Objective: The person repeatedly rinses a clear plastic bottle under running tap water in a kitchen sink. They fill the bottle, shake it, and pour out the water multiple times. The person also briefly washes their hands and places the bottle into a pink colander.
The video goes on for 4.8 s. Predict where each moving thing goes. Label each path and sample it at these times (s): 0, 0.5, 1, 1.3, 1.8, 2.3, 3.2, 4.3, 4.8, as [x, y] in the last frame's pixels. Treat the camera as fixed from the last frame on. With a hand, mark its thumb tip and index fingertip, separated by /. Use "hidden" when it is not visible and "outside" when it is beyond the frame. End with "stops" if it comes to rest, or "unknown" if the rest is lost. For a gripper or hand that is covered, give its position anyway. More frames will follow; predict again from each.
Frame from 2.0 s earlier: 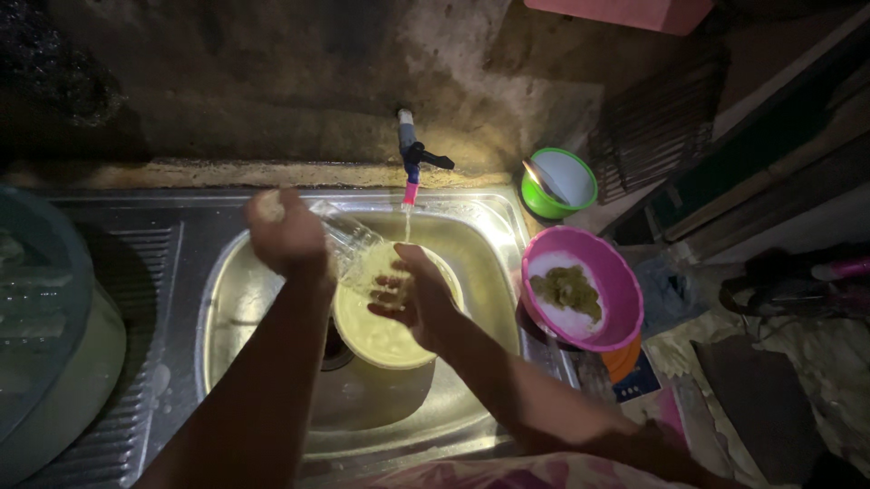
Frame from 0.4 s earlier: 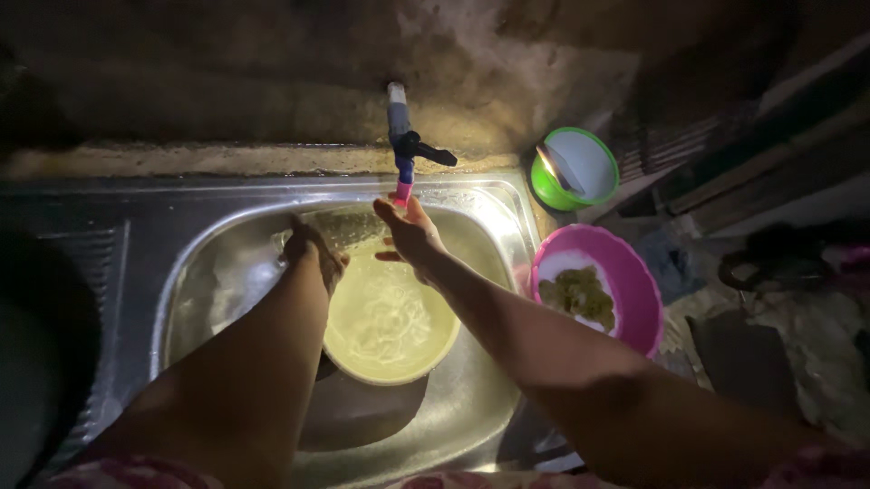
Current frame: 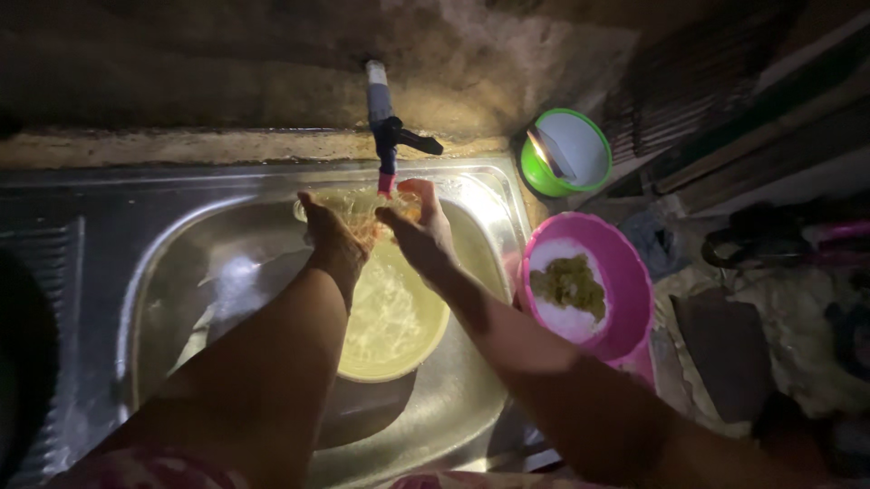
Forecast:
clear plastic bottle: [351, 213] [382, 234] [368, 267] [365, 274] [386, 292] [377, 291] [367, 368] [552, 447] outside
left hand: [323, 216]/[333, 213] [352, 186]/[394, 208] [337, 210]/[369, 219] [340, 214]/[360, 223] [377, 204]/[392, 226] [363, 221]/[377, 240] [311, 326]/[350, 333] [528, 387]/[553, 385] [698, 479]/outside
right hand: [377, 212]/[400, 187] [387, 261]/[415, 237] [362, 199]/[365, 202] [365, 202]/[361, 206] [401, 207]/[387, 213] [383, 211]/[375, 212] [381, 312]/[366, 330] [598, 394]/[561, 389] outside

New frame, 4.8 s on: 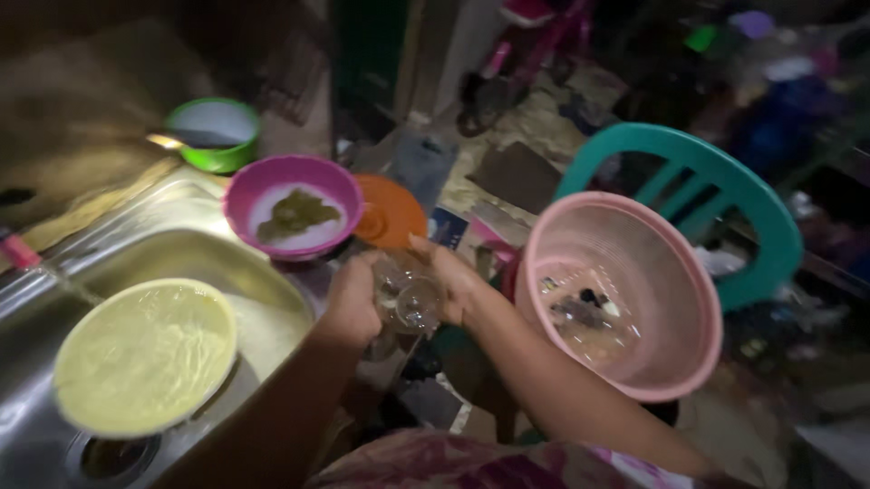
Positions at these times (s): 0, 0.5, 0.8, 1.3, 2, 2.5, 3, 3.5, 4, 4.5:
clear plastic bottle: [409, 295] [543, 284] [587, 304] [570, 313] [563, 313] hidden hidden hidden hidden hidden
left hand: [376, 252]/[392, 253] [528, 236]/[539, 239] [609, 247]/[610, 268] [575, 271]/[556, 276] [554, 281]/[548, 284] [546, 248]/[511, 208] [526, 278]/[474, 200] [253, 398]/[100, 347] outside outside
right hand: [415, 235]/[390, 251] [565, 233]/[541, 245] [594, 252]/[575, 259] [568, 265]/[557, 271] [562, 262]/[553, 269] [547, 243]/[546, 200] [521, 265]/[519, 176] [234, 384]/[202, 278] outside outside

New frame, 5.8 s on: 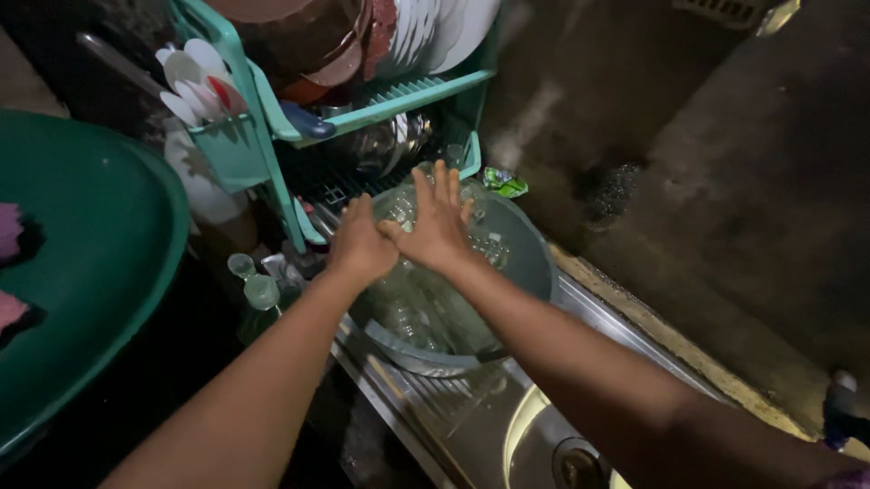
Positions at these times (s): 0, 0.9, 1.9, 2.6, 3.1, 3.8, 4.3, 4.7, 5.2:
clear plastic bottle: [405, 211] [439, 219] outside [707, 475] [711, 468] outside [696, 455] outside outside
left hand: [391, 230]/[368, 195] [392, 208]/[385, 224] [731, 444]/[702, 435] [729, 429]/[702, 427] [728, 428]/[710, 428] [766, 472]/[755, 477] [708, 418]/[701, 419] [753, 466]/[741, 461] [731, 447]/[723, 448]
right hand: [384, 230]/[421, 168] [443, 217]/[488, 192] outside outside outside outside outside outside outside

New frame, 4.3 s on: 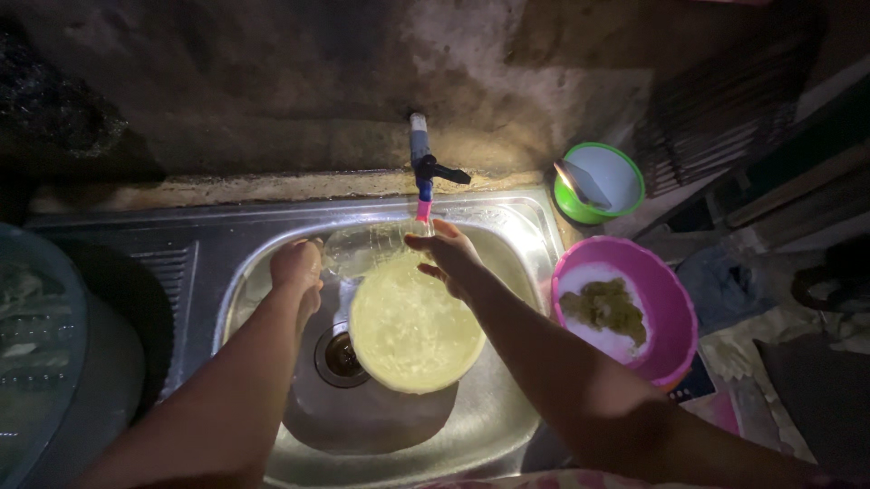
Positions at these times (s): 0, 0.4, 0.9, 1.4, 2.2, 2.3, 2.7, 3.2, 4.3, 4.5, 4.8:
clear plastic bottle: [370, 249] [430, 252] [416, 248] [373, 251] [413, 245] [397, 244] [386, 237] [441, 268] [429, 294] stops
left hand: [318, 241]/[321, 243] [375, 240]/[373, 238] [355, 241]/[357, 243] [314, 242]/[316, 241] [356, 241]/[354, 237] [337, 243]/[339, 234] [330, 237]/[333, 232] [410, 228]/[397, 233] [437, 271]/[412, 235] stops
right hand: [410, 239]/[432, 221] [472, 257]/[489, 229] [461, 260]/[473, 218] [425, 251]/[436, 219] [465, 213]/[470, 221] [448, 213]/[455, 221] [439, 210]/[447, 220] [465, 277]/[482, 255] [421, 310]/[440, 275] stops

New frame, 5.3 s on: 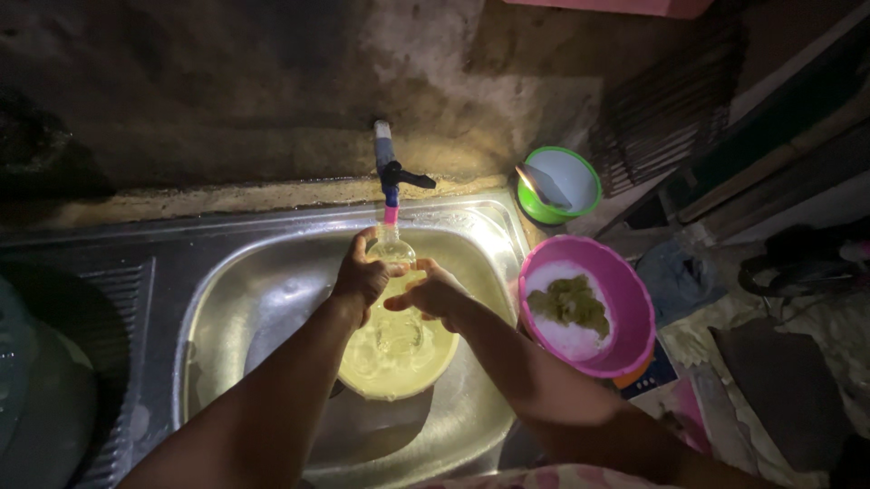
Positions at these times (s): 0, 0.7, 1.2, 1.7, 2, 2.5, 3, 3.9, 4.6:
clear plastic bottle: [397, 293] [396, 294] [396, 294] [396, 295] [396, 295] [395, 293] [396, 292] [394, 293] [380, 306]
left hand: [404, 269]/[375, 228] [379, 233]/[379, 230] [367, 226]/[373, 232] [366, 226]/[376, 231] [367, 225]/[375, 231] [366, 223]/[374, 229] [364, 224]/[374, 232] [367, 223]/[378, 232] [358, 257]/[340, 266]
right hand: [388, 305]/[409, 268] [389, 308]/[413, 267] [389, 308]/[415, 266] [388, 308]/[413, 266] [387, 307]/[413, 266] [387, 306]/[412, 264] [387, 306]/[412, 265] [387, 307]/[411, 267] [384, 315]/[389, 268]

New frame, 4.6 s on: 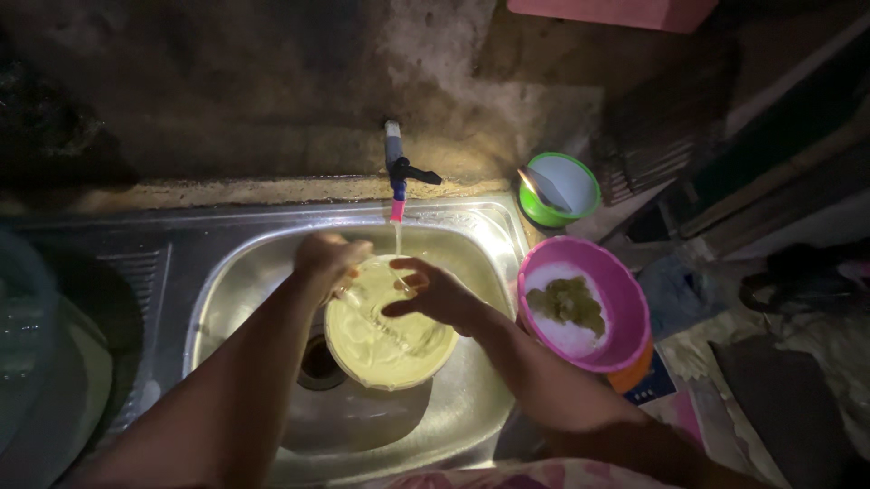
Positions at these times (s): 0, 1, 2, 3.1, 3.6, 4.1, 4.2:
clear plastic bottle: [385, 296] [399, 278] [406, 289] [408, 300] [376, 281] [394, 294] [396, 297]
left hand: [366, 250]/[348, 259] [356, 225]/[353, 238] [381, 233]/[379, 243] [406, 266]/[362, 285] [346, 259]/[348, 264] [386, 262]/[365, 272] [388, 268]/[369, 269]
right hand: [389, 303]/[395, 261] [448, 278]/[430, 279] [439, 281]/[416, 284] [437, 257]/[429, 268] [367, 218]/[398, 200] [427, 267]/[413, 273] [425, 270]/[409, 277]

